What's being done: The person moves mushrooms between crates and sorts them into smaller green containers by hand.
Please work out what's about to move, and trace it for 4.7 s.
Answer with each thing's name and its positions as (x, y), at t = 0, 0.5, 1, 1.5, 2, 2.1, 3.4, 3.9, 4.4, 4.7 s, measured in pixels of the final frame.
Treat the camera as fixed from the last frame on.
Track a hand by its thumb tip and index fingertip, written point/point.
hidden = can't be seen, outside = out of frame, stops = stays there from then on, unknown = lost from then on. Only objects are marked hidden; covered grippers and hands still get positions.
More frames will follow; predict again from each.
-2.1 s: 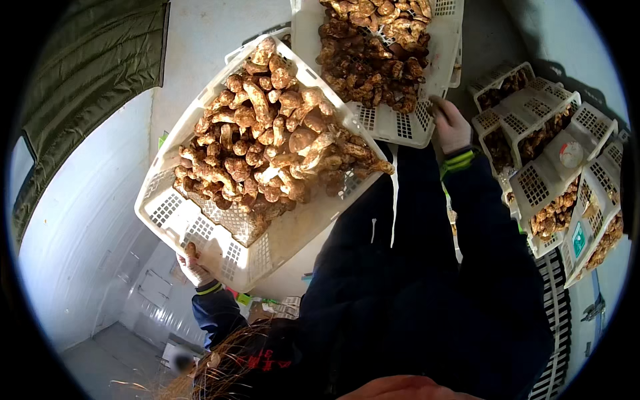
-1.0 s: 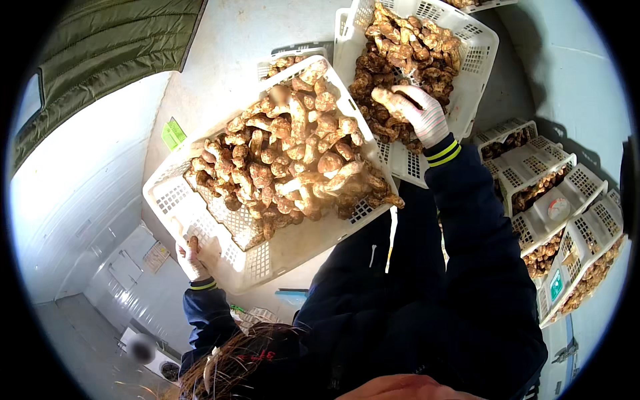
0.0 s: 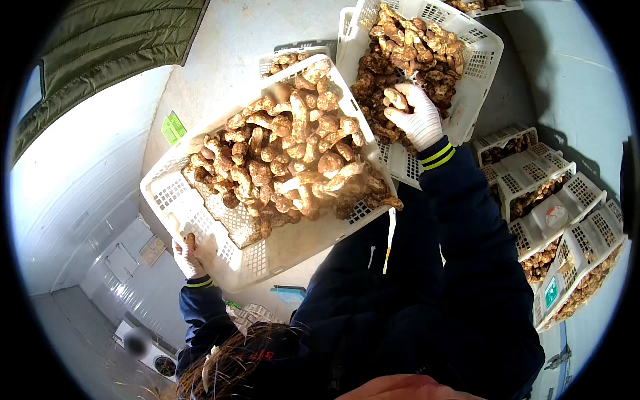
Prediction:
white perforated plastic crate with mushrooms: (267, 176) (266, 177) (265, 177) (266, 178) (266, 179) (266, 179) (263, 185) (247, 165) (233, 152) (224, 143)
long-stemmed brown mushroom: (396, 99) (402, 115) (405, 110) (419, 107) (439, 110) (437, 118) (382, 184) (442, 243) (449, 256) (453, 258)
left hand: (190, 237)/(184, 228) (190, 236)/(182, 227) (188, 238)/(183, 230) (188, 238)/(182, 230) (187, 239)/(182, 232) (190, 238)/(185, 231) (189, 233)/(184, 222) (173, 223)/(174, 214) (166, 217)/(177, 210) (158, 209)/(172, 202)
right hand: (386, 110)/(392, 86) (403, 104)/(397, 93) (412, 102)/(407, 86) (431, 97)/(423, 82) (452, 109)/(440, 84) (443, 121)/(437, 96) (386, 197)/(385, 180) (436, 250)/(437, 234) (443, 259)/(444, 245) (446, 261)/(449, 248)

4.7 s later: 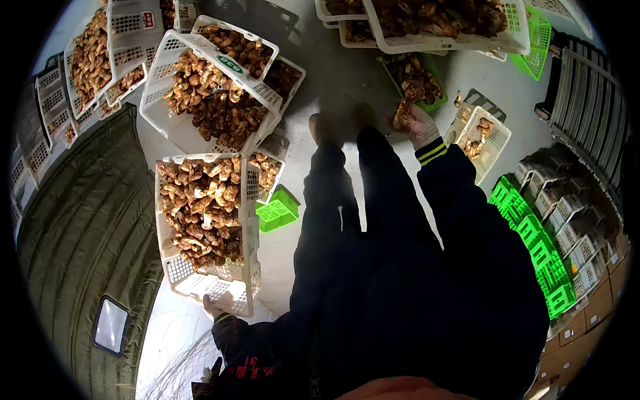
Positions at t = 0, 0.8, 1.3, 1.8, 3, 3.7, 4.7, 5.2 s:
white perforated plastic crate with mushrooms: (207, 230) (190, 236) (177, 233) (183, 238) (212, 241) (207, 244) stops
brown mushroom with curved stem: hidden hidden hidden hidden (216, 165) (202, 130) hidden hidden
handful of pale-stemmed mushrooms: hidden hidden hidden hidden hidden hidden (213, 166) (195, 169)
left hand: (203, 295)/(213, 286) (192, 290)/(206, 292) (183, 276)/(194, 279) (188, 293)/(199, 293) (211, 293)/(216, 296) (209, 295)/(213, 299) stops
right hand: (400, 116)/(395, 101) (437, 107)/(438, 101) (452, 106)/(455, 100) (411, 93)/(411, 85) (221, 161)/(204, 146) (194, 127)/(195, 121) (206, 162)/(210, 161) (193, 168)/(195, 171)

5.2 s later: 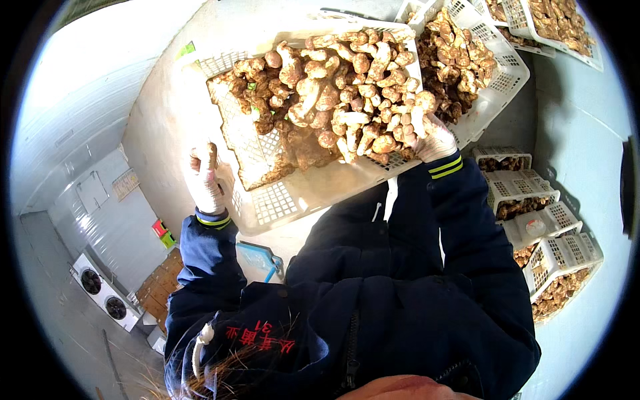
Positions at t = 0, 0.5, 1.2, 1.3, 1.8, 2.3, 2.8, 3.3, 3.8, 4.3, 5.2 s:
white perforated plastic crate with mushrooms: (304, 118) (303, 120) (300, 121) (298, 123) (297, 121) (294, 122) (294, 123) (296, 122) (296, 121) (292, 122) (306, 117)
handful of pale-stemmed mushrooms: (421, 113) (426, 108) (414, 111) (404, 117) (414, 115) (414, 112) (402, 115) (400, 114) (400, 116) (414, 119) (435, 224)
left hand: (213, 149)/(206, 153) (209, 144)/(209, 153) (214, 147)/(208, 155) (213, 147)/(207, 155) (213, 148)/(208, 155) (214, 150)/(208, 157) (215, 148)/(209, 155) (213, 147)/(207, 157) (213, 147)/(209, 158) (212, 150)/(207, 148) (200, 153)/(208, 145)
right hand: (426, 117)/(412, 103) (429, 109)/(409, 97) (414, 122)/(406, 112) (408, 125)/(400, 115) (432, 107)/(410, 104) (431, 100)/(416, 106) (400, 126)/(399, 117) (396, 126)/(404, 111) (400, 121)/(407, 113) (423, 115)/(414, 113) (433, 223)/(434, 221)

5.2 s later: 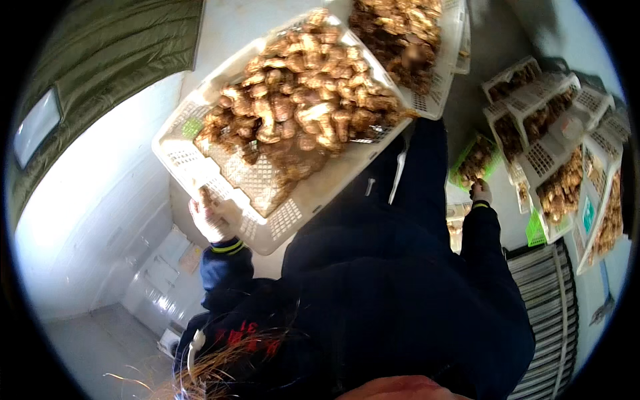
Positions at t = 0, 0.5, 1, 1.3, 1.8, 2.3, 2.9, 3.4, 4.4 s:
white perforated plastic crate with mushrooms: (280, 132) (260, 144) (257, 145) (251, 144) (267, 136) (271, 126) (270, 138) (267, 142) (249, 148)
left hand: (203, 195)/(208, 187) (211, 189)/(211, 198) (213, 190)/(212, 197) (210, 192)/(210, 198) (205, 182)/(201, 189) (200, 156)/(199, 169) (204, 187)/(196, 192) (207, 189)/(199, 197) (209, 190)/(201, 197)
right hand: (475, 183)/(476, 181) (307, 117)/(293, 88) (336, 112)/(324, 93) (297, 118)/(282, 97) (403, 99)/(416, 85) (397, 106)/(399, 107) (392, 121)/(384, 125) (401, 118)/(405, 124) (320, 137)/(300, 134)

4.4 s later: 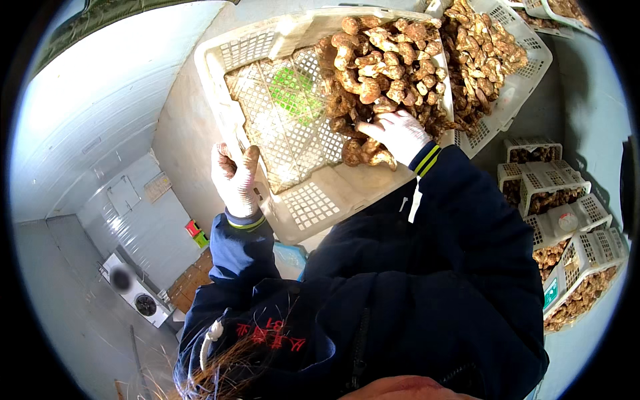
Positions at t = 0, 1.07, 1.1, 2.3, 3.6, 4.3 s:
thick-stemmed tan mushroom: hidden (386, 138) (387, 138) (486, 175) hidden hidden
white-stemmed mushroom: hidden hidden hidden hidden (413, 135) (436, 120)
right hand: (381, 136)/(363, 124) (396, 144)/(383, 136) (400, 148)/(388, 133) (485, 176)/(481, 167) (417, 139)/(416, 119) (436, 122)/(433, 104)

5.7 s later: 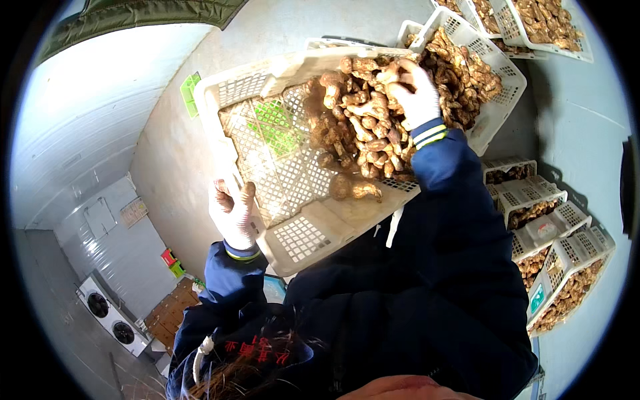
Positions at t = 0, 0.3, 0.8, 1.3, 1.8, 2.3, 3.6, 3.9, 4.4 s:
white perforated plastic crate with mushrooms: (305, 155) (310, 153) (312, 153) (307, 154) (319, 138) (310, 117) (296, 142) stops
brown-capped mushroom: (392, 74) (425, 90) (433, 95) (447, 145) hidden hidden hidden hidden hidden
left hand: (249, 186)/(236, 193) (248, 184)/(236, 193) (248, 184)/(235, 193) (250, 184)/(238, 189) (299, 182)/(278, 176) (256, 134)/(237, 134) (241, 187)/(231, 180) (240, 191)/(228, 185) (238, 191)/(225, 180)
right hand: (390, 87)/(397, 63) (436, 90)/(423, 75) (441, 102)/(433, 78) (446, 148)/(451, 140) (397, 174)/(384, 172) (372, 156)/(364, 156) (427, 113)/(430, 108) (452, 57)/(443, 47) (439, 59)/(431, 43)

